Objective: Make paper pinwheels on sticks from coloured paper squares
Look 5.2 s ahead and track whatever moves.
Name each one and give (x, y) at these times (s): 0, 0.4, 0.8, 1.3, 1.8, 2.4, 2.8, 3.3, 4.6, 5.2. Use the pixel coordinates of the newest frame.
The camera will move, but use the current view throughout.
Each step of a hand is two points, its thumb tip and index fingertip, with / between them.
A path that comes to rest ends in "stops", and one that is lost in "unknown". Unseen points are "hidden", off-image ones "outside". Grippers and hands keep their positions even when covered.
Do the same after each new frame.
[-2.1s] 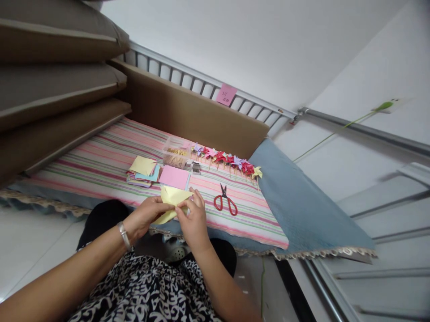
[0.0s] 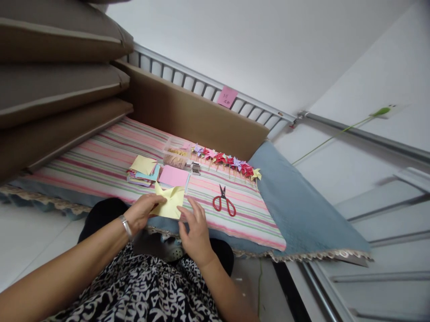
yellow paper pinwheel: (169, 201) (171, 203) (176, 208) (174, 209) (173, 208) (177, 216) (177, 207) (174, 207) (169, 202) (170, 202)
left hand: (169, 200)/(167, 200) (173, 203)/(171, 204) (179, 212)/(180, 211) (179, 211)/(181, 211) (176, 212)/(177, 211) (176, 215)/(176, 211) (178, 208)/(180, 205) (176, 205)/(176, 204) (173, 202)/(171, 201) (173, 203)/(173, 201)
right hand: (185, 221)/(178, 207) (182, 217)/(176, 215) (180, 213)/(179, 214) (180, 213)/(179, 214) (180, 213)/(179, 212) (181, 218)/(180, 191) (179, 206)/(187, 189) (177, 207)/(186, 191) (183, 217)/(177, 212) (183, 217)/(178, 214)

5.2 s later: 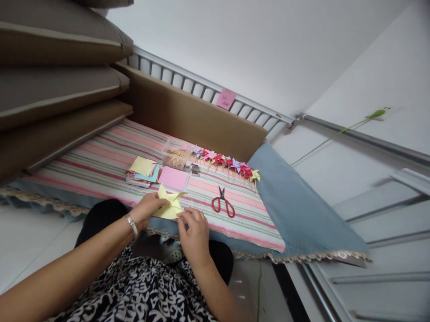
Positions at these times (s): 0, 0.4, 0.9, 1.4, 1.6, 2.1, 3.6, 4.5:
yellow paper pinwheel: (169, 203) (169, 203) (169, 203) (171, 205) (173, 205) (174, 208) stops
left hand: (172, 204)/(171, 202) (171, 204)/(171, 201) (172, 203)/(171, 202) (174, 206)/(174, 205) (175, 206)/(175, 205) (178, 211)/(178, 210) (178, 212)/(178, 212) (182, 212)/(183, 210)

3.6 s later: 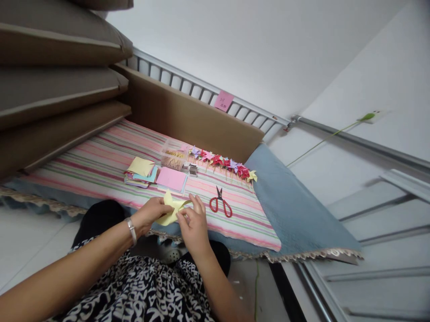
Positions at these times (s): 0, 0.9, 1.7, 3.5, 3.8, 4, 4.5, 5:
yellow paper pinwheel: (173, 208) (172, 209) (176, 199) hidden (166, 159) (161, 156) (163, 159) (166, 161)
left hand: (176, 211)/(176, 211) (180, 211)/(180, 209) (179, 199)/(179, 199) unknown
right hand: (180, 214)/(177, 217) (179, 212)/(179, 214) (187, 198)/(186, 196) (190, 169)/(192, 170) (192, 168)/(195, 169) (193, 180)/(191, 180) (193, 190)/(191, 191) (191, 178)/(189, 179)

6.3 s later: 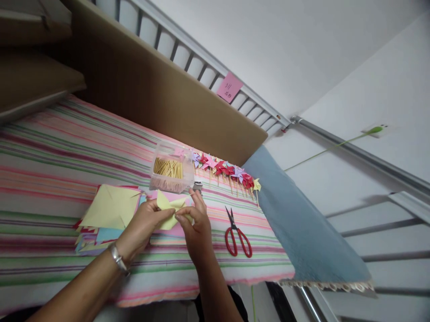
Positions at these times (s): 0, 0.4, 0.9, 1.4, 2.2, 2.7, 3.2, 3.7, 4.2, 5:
yellow paper pinwheel: (171, 211) (171, 212) (173, 211) (172, 213) (173, 213) (174, 213) (174, 214) (169, 210) (167, 208) (107, 166)
right hand: (179, 215)/(175, 216) (179, 216)/(175, 216) (179, 216)/(177, 218) (178, 213)/(178, 215) (177, 211)/(180, 211) (177, 212)/(181, 212) (178, 213)/(178, 213) (176, 210)/(177, 210) (180, 213)/(180, 209) (149, 164)/(151, 164)

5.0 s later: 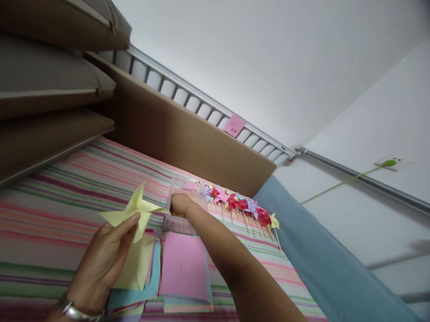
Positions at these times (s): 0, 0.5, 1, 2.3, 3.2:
yellow paper pinwheel: (136, 215) (155, 223) (226, 282) (196, 275) (192, 269)
thin wooden stick: hidden (183, 190) (229, 245) (204, 254) (200, 250)
left hand: (144, 215)/(141, 212) (161, 224)/(157, 225) (226, 275)/(228, 279) (195, 263)/(201, 264) (195, 260)/(190, 260)
right hand: (165, 201)/(166, 200) (186, 194)/(186, 196) (235, 253)/(231, 252) (211, 256)/(205, 258) (209, 257)/(199, 257)

